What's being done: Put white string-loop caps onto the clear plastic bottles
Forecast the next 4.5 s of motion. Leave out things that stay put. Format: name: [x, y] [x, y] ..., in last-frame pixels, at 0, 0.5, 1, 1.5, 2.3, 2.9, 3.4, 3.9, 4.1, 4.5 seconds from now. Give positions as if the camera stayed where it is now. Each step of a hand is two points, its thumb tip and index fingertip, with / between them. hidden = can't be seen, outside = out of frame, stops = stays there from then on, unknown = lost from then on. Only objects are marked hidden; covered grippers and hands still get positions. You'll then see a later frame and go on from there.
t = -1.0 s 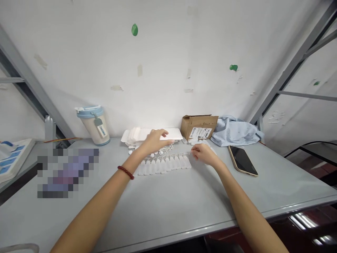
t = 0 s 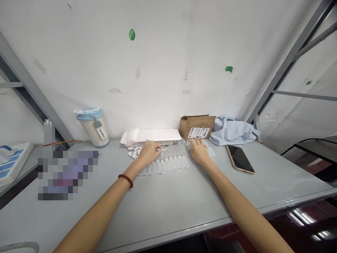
clear plastic bottle: hidden hidden [188, 145] [182, 146] [167, 157] [168, 158] [168, 159] [169, 158] [171, 156] [171, 160]
white string-loop cap: hidden hidden [159, 144] [156, 151] [160, 152] [162, 152] [165, 153] [167, 152] [169, 149] [168, 152]
left hand: [160, 150]/[162, 151] [163, 150]/[163, 153] [160, 144]/[161, 145] [157, 149]/[157, 154] [163, 151]/[160, 156] [165, 153]/[167, 153] [166, 153]/[167, 159] [165, 157]/[167, 157] [168, 161]/[171, 151] [170, 167]/[171, 154]
right hand: [192, 149]/[188, 141] [194, 148]/[189, 144] [194, 149]/[188, 145] [186, 148]/[181, 143] [170, 159]/[166, 156] [171, 160]/[166, 157] [171, 161]/[166, 152] [171, 158]/[167, 153] [173, 155]/[170, 151] [173, 158]/[168, 155]

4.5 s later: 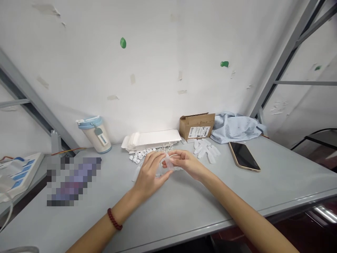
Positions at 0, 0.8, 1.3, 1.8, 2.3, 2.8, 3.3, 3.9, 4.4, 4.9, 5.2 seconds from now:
clear plastic bottle: [169, 162] [130, 201] [133, 198] [132, 202] stops
clear plastic bottle: hidden hidden hidden hidden hidden hidden hidden [185, 142] [172, 152] [158, 162] [159, 162]
white string-loop cap: [166, 154] [137, 187] [138, 184] [139, 184] [139, 183] [139, 183] hidden hidden hidden hidden hidden
white string-loop cap: hidden hidden hidden hidden hidden [151, 145] [140, 151] [143, 153] [145, 154] [148, 155] [150, 156]
left hand: [169, 170]/[168, 157] [127, 208]/[137, 188] [131, 207]/[139, 189] [139, 181]/[141, 173] [160, 153]/[164, 154] [152, 145]/[153, 146] [141, 150]/[144, 150] [143, 154]/[147, 156] [145, 155]/[147, 157] [147, 156]/[149, 159] [149, 157]/[151, 159]
right hand: [170, 160]/[166, 157] [165, 167]/[165, 170] [166, 164]/[167, 168] [173, 153]/[174, 157] [198, 145]/[193, 143] [192, 147]/[185, 143] [184, 143]/[182, 140] [188, 143]/[185, 145] [169, 149]/[170, 150] [158, 163]/[156, 158] [159, 164]/[155, 158]

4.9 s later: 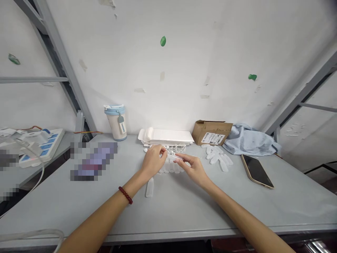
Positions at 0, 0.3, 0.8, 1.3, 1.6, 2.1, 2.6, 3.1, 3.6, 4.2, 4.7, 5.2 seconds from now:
clear plastic bottle: [176, 159] [177, 159] [179, 157] [179, 156] [180, 157] [178, 159] [178, 157] [179, 158] [177, 166] [159, 191] [157, 188] [160, 183]
white string-loop cap: [166, 150] [168, 152] [172, 152] [176, 149] [179, 150] [177, 151] [176, 151] [178, 151] [171, 164] [162, 181] [161, 178] hidden
left hand: [165, 151]/[167, 154] [167, 152]/[169, 155] [171, 153]/[173, 156] [175, 156]/[179, 153] [177, 159]/[183, 154] [179, 157]/[180, 157] [179, 154]/[181, 163] [178, 161]/[182, 149] [178, 172]/[183, 159] [158, 197]/[164, 181] [156, 194]/[162, 179] [165, 181]/[167, 170]
right hand: [177, 160]/[174, 155] [178, 160]/[174, 154] [179, 159]/[176, 153] [178, 160]/[177, 149] [179, 161]/[177, 149] [176, 163]/[177, 154] [178, 161]/[176, 151] [178, 159]/[178, 154] [178, 160]/[176, 160] [165, 191]/[162, 188] [165, 192]/[160, 185] [168, 187]/[164, 185]

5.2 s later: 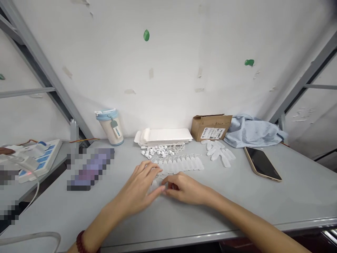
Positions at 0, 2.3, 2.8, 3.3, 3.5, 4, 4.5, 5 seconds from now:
clear plastic bottle: [159, 184] [153, 191] stops
white string-loop cap: hidden hidden hidden hidden hidden [174, 143] [172, 133] [163, 140]
right hand: [165, 189]/[162, 187] [202, 149]/[197, 145] [201, 149]/[195, 146] [214, 148]/[205, 144] [216, 151]/[206, 147] stops

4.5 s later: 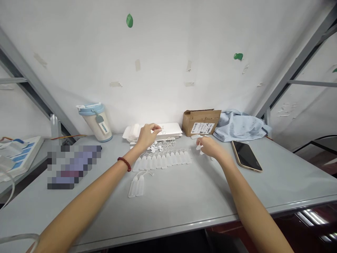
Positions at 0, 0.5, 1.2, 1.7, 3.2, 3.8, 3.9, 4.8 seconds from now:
clear plastic bottle: hidden [200, 145] [191, 144] [168, 153] [167, 156] [160, 156] [161, 155] [152, 192]
white string-loop cap: [161, 129] [152, 136] [152, 145] [161, 151] [161, 153] [158, 151] [159, 151] [155, 178]
left hand: [160, 129]/[162, 131] [152, 136]/[151, 137] [151, 146]/[151, 147] [159, 153]/[161, 154] [162, 156]/[164, 156] [156, 156]/[162, 153] [156, 155]/[161, 151] [152, 193]/[158, 179]
right hand: [206, 149]/[198, 146] [206, 147]/[197, 144] [191, 146]/[187, 143] [166, 158]/[161, 153] [162, 160]/[160, 155] [162, 159]/[159, 153] [161, 158]/[159, 152] [154, 184]/[156, 181]

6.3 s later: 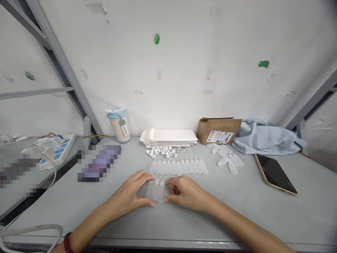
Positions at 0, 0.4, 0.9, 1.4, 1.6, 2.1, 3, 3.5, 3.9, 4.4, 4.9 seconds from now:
clear plastic bottle: hidden hidden hidden hidden hidden [218, 160] [218, 159] [191, 164] [186, 167] [182, 164] [180, 163]
white string-loop cap: hidden hidden hidden hidden hidden hidden [158, 141] [175, 156] [179, 162] [176, 159] [175, 158]
left hand: [154, 202]/[156, 181] [158, 172]/[158, 168] [170, 149]/[172, 151] [174, 149]/[175, 153] [175, 148]/[176, 151] [179, 151]/[177, 151] [159, 140]/[158, 142] [173, 157]/[175, 159] [177, 163]/[181, 165] [174, 160]/[178, 162] [172, 160]/[180, 158]
right hand: [166, 201]/[163, 187] [180, 169]/[177, 169] [220, 149]/[215, 151] [223, 162]/[217, 156] [223, 163]/[216, 158] [224, 163]/[215, 160] [222, 162]/[215, 160] [187, 166]/[185, 163] [180, 166]/[179, 165] [179, 166]/[176, 163] [180, 165]/[174, 158]

